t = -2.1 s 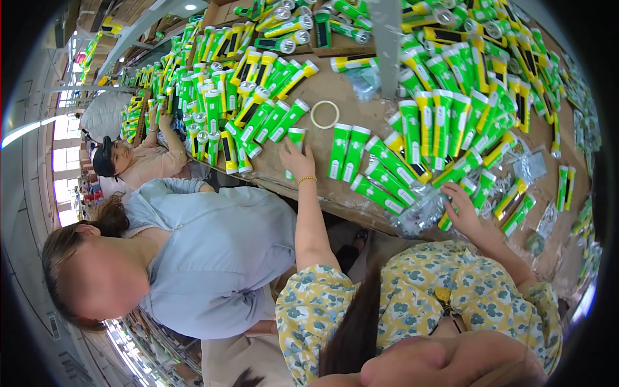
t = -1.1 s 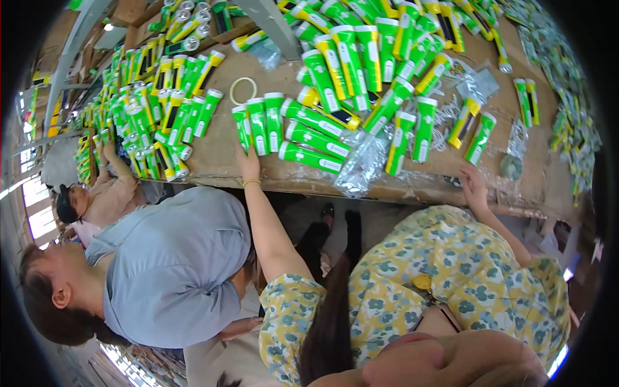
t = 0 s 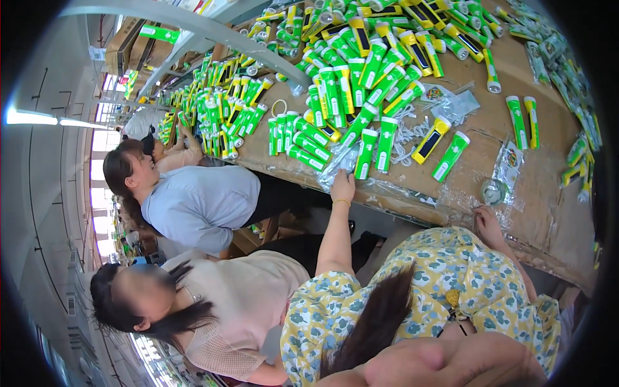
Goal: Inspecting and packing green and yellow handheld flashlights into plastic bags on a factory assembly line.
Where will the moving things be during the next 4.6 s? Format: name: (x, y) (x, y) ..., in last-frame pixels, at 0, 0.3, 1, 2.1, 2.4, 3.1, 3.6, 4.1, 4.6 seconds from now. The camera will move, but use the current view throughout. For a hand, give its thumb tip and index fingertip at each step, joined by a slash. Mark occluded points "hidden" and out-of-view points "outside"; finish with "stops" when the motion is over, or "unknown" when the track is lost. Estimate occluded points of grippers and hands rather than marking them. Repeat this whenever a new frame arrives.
clear plastic bag with printed label: (339, 166) (339, 164) (311, 135) (327, 158) (328, 160) (327, 158) (321, 161) (332, 160) (332, 160)
left hand: (346, 177)/(338, 171) (346, 181)/(341, 173) (306, 157)/(306, 153) (327, 180)/(328, 177) (330, 179)/(328, 174) (337, 164)/(318, 161) (353, 172)/(332, 167) (314, 344)/(363, 349) (369, 354)/(412, 350)
right hand: (477, 215)/(474, 210) (452, 200)/(450, 195) (362, 174)/(356, 167) (418, 190)/(418, 189) (452, 202)/(450, 200) (451, 203)/(450, 200) (449, 204)/(447, 200) (448, 203)/(447, 198) (477, 194)/(483, 187)

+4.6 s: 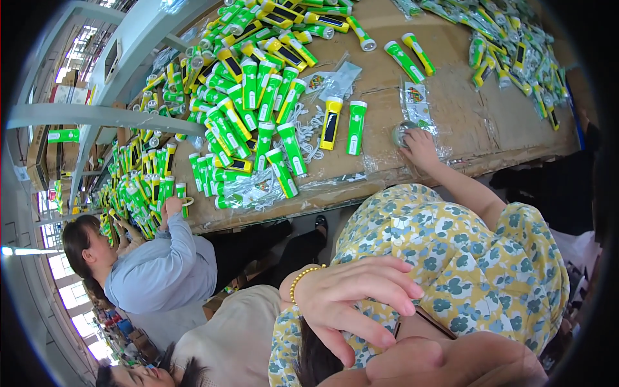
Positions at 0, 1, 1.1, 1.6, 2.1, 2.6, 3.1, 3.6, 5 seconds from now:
small greenish roll of clear tape: (406, 134) (480, 118) (476, 116) (477, 121) stops
clear plastic bag with printed label: (416, 104) (416, 104) (416, 104) (407, 107) (405, 113) (450, 63) stops
left hand: (344, 362)/(389, 338) (361, 256)/(362, 212) (357, 245)/(359, 208) (353, 216)/(359, 208) (345, 215)/(348, 203) (352, 210)/(352, 197) (352, 210)/(352, 195) (351, 208)/(350, 194) (351, 246)/(350, 245)
right hand: (404, 149)/(405, 139) (475, 129)/(477, 115) (465, 133)/(468, 118) (418, 126)/(422, 117) (419, 108)/(416, 109) (426, 105)/(420, 103) (401, 152)/(399, 152) (400, 154)/(399, 151) (400, 150)/(401, 146)

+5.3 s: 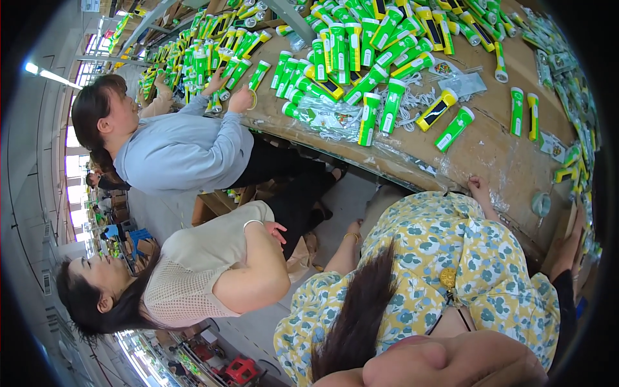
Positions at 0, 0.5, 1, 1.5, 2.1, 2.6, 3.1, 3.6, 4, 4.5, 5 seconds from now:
thin white tape ring: (249, 100) (249, 100) (249, 100) (249, 100) (251, 75) (254, 61) (264, 54) (274, 71) (290, 69) (303, 67) (304, 68)
left hand: (360, 222)/(360, 218) (324, 167)/(325, 162) (264, 137)/(261, 135) (251, 110)/(243, 108) (254, 78)/(257, 79) (260, 61)/(265, 65) (279, 61)/(270, 56) (258, 86)/(267, 83) (271, 80)/(279, 78) (281, 79)/(285, 78) (278, 80)/(281, 79)
right hand: (466, 181)/(468, 178) (464, 182)/(467, 179) (473, 194)/(475, 193) (460, 172)/(460, 173) (323, 111)/(314, 101) (263, 88)/(257, 67) (256, 73)/(255, 50) (264, 84)/(260, 49) (274, 82)/(270, 47) (286, 78)/(289, 51) (284, 75)/(289, 75)

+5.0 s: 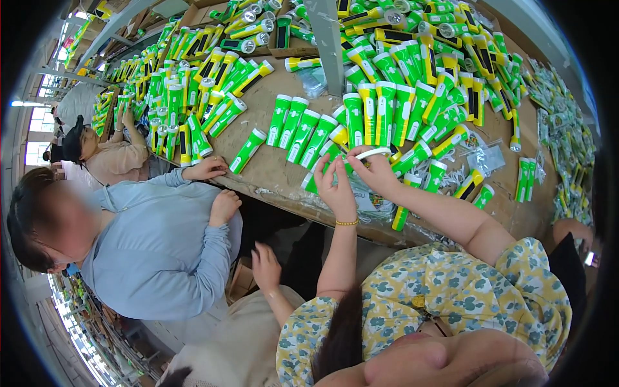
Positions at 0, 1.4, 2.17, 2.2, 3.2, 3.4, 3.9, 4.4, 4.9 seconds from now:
thin white tape ring: (370, 155) (373, 156) (447, 143) (440, 143) hidden hidden (246, 177) stops
left hand: (339, 163)/(338, 158) (360, 164)/(336, 152) (364, 170)/(338, 154) (362, 170)/(337, 155) (329, 162)/(327, 155) (326, 159)/(325, 150) (382, 198)/(372, 189) (364, 196)/(347, 192) (363, 194)/(345, 192)
right hand: (349, 162)/(350, 158) (351, 165)/(354, 157) (451, 130)/(439, 132) (437, 130)/(427, 132) (356, 213)/(346, 194) (403, 219)/(393, 207) (500, 211)/(504, 205) (501, 193)/(509, 197) (504, 194)/(510, 196)

